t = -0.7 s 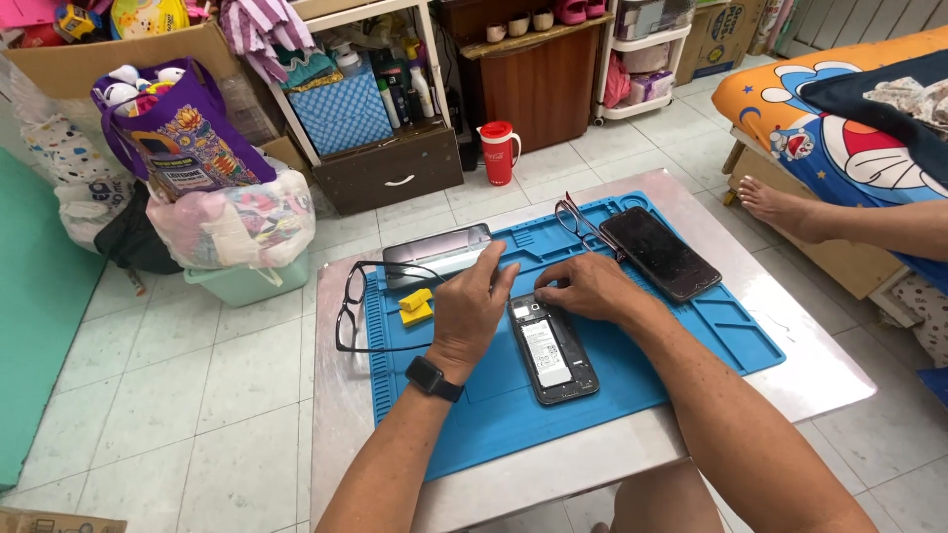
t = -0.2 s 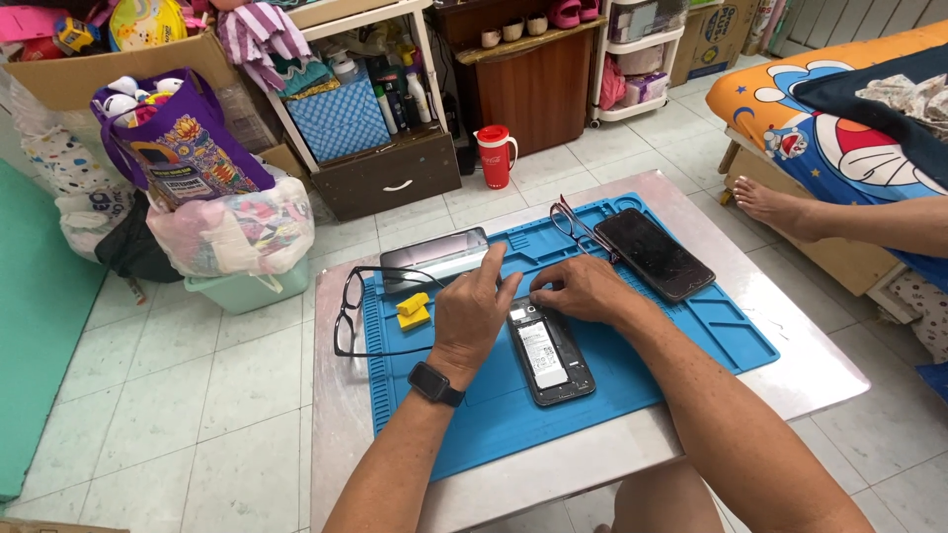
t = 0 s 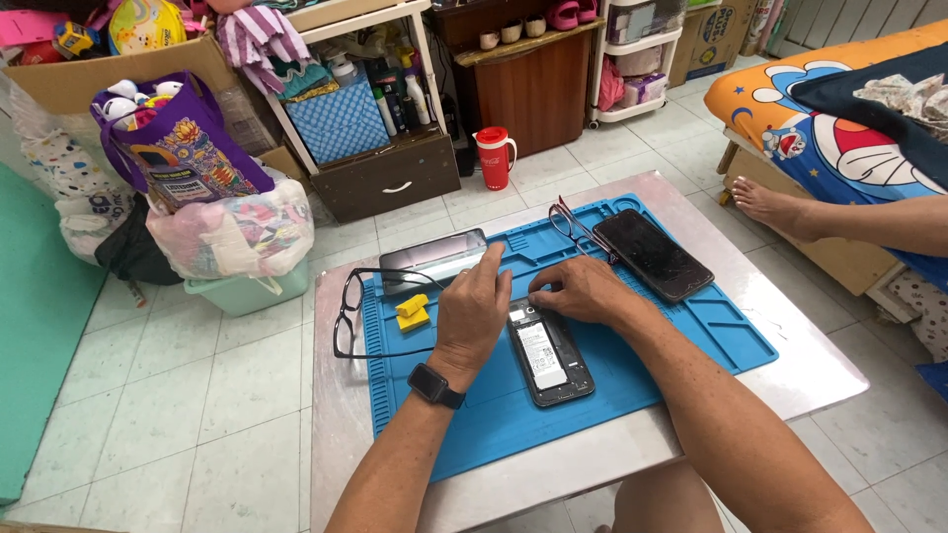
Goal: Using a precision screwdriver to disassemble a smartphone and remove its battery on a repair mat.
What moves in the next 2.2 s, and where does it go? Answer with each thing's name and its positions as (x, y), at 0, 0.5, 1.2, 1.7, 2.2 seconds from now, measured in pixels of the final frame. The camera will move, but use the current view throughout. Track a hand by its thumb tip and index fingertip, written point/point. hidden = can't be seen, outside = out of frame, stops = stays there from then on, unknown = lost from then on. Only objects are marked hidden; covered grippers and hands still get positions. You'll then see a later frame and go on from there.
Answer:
left hand: (506, 275)/(503, 246) (501, 275)/(505, 260) stops

